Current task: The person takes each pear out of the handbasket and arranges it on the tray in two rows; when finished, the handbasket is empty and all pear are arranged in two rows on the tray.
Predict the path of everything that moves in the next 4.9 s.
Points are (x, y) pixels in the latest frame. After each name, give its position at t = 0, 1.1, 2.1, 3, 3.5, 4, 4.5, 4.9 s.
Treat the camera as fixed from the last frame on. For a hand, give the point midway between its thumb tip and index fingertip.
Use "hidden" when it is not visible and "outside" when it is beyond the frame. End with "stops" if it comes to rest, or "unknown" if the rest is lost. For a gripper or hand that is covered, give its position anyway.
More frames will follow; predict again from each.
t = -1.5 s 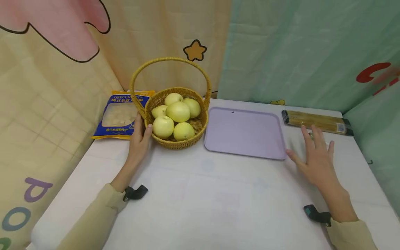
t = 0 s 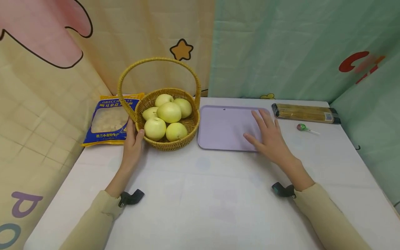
yellow-green pear: (169, 112) (169, 112) (168, 111) (178, 110) (200, 108) (213, 111) (215, 114) (213, 116)
right hand: (248, 124) (182, 106) (165, 109) (174, 110) (199, 106) (213, 109) (213, 112) (215, 112)

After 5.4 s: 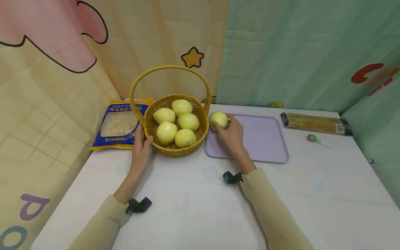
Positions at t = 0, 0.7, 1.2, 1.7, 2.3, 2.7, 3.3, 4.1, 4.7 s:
right hand: (217, 119) (224, 111) (208, 111) (186, 121) (174, 119) (179, 117) stops

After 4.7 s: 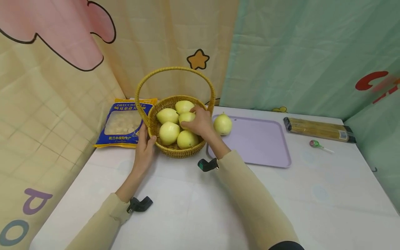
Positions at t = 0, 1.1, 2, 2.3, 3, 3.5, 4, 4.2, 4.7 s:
yellow-green pear: (188, 120) (204, 119) (243, 116) (248, 122) (247, 124) (246, 124) (243, 125) (242, 126) (247, 125)
right hand: (185, 117) (200, 116) (240, 112) (247, 117) (248, 120) (245, 120) (242, 121) (242, 120) (246, 121)

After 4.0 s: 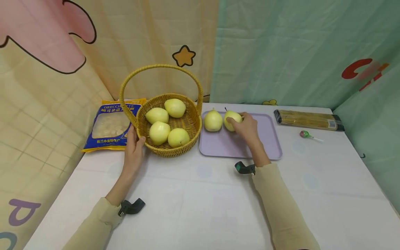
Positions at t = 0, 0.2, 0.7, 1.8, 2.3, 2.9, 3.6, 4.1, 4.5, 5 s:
right hand: (232, 116) (232, 116) (236, 117) (233, 102) (207, 111) (184, 128) (178, 133) (177, 133) (170, 132) (170, 135)

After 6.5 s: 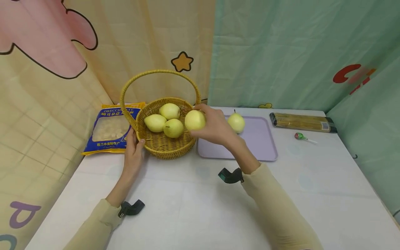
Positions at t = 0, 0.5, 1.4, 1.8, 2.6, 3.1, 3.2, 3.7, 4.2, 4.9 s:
yellow-green pear: (195, 121) (227, 121) (257, 118) (262, 121) (260, 122) (255, 121) (255, 121) (255, 121) (254, 119) (261, 121)
right hand: (192, 121) (223, 120) (256, 115) (262, 118) (262, 118) (268, 110) (268, 108) (260, 113) (255, 117) (261, 118)

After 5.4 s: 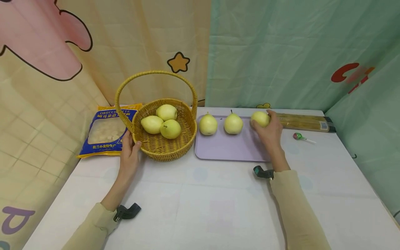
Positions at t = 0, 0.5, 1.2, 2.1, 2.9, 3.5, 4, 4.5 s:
right hand: (260, 115) (260, 105) (231, 107) (191, 119) (170, 118) (166, 121) (165, 125) (163, 131)

